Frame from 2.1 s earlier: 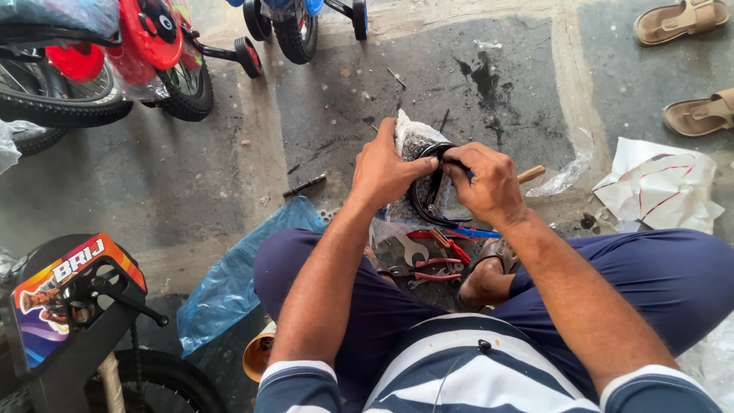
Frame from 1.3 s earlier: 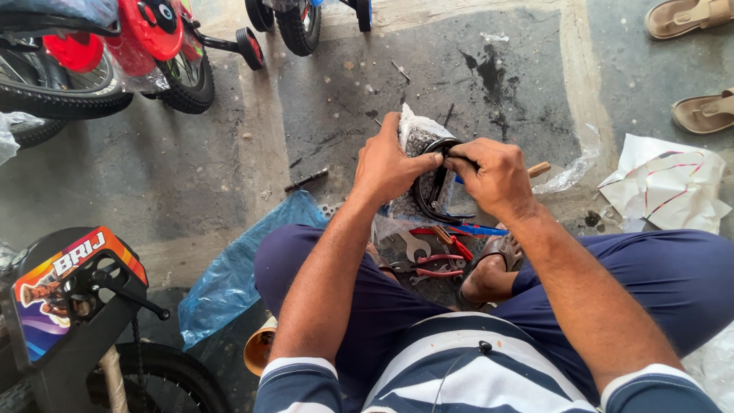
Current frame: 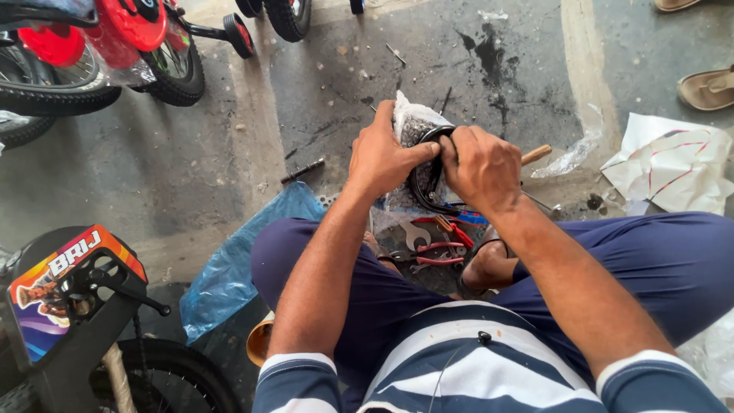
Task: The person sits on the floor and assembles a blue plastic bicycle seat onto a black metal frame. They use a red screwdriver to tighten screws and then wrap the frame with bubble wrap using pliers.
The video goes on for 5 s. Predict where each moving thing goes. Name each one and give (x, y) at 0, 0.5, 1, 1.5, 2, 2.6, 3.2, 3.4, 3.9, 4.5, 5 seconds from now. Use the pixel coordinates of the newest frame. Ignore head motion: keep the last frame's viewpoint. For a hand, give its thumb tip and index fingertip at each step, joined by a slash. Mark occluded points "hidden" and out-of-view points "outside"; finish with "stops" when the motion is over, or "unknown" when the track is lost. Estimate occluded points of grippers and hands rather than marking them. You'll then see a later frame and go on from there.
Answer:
bubble-wrapped bicycle seat with black frame and blue side guards: (428, 166) (428, 164) (429, 163) (426, 163) (420, 163) (420, 142) (435, 140) (433, 140) (441, 151) (452, 157) (456, 155)
left hand: (435, 147)/(397, 113) (436, 148)/(398, 111) (436, 150)/(400, 112) (435, 148)/(398, 111) (427, 154)/(394, 98) (390, 179)/(369, 177) (415, 174)/(394, 170) (415, 173)/(393, 170) (437, 137)/(405, 88) (455, 147)/(427, 83) (458, 144)/(424, 82)
right hand: (444, 139)/(458, 145) (444, 139)/(456, 149) (442, 142)/(455, 147) (444, 139)/(455, 150) (451, 139)/(460, 132) (451, 141)/(455, 122) (462, 144)/(472, 128) (462, 145)/(473, 130) (467, 147)/(469, 132) (474, 144)/(478, 138) (477, 135)/(484, 135)

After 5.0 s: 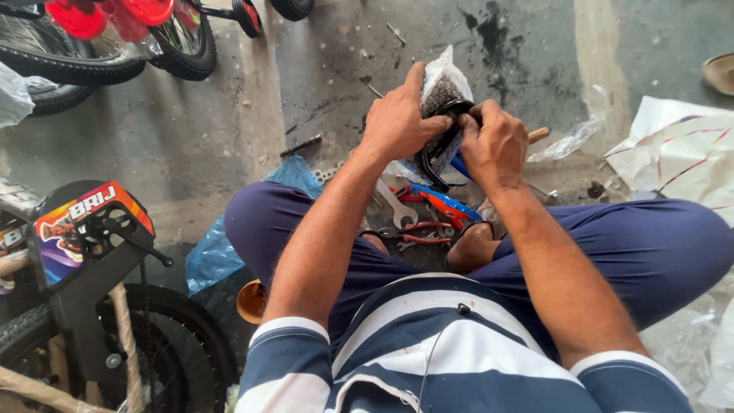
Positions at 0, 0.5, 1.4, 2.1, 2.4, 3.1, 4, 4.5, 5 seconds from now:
bubble-wrapped bicycle seat with black frame and blue side guards: (444, 135) (446, 129) (449, 127) (401, 119) (386, 117) (375, 111) (377, 109) (385, 115) (392, 121)
right hand: (465, 115)/(473, 117) (436, 155)/(445, 159) (440, 148)/(450, 152) (446, 233)/(444, 226) (408, 242)/(412, 241) (430, 213)/(431, 209) (429, 205)/(429, 201) (421, 258)/(426, 259) (451, 247)/(451, 243)

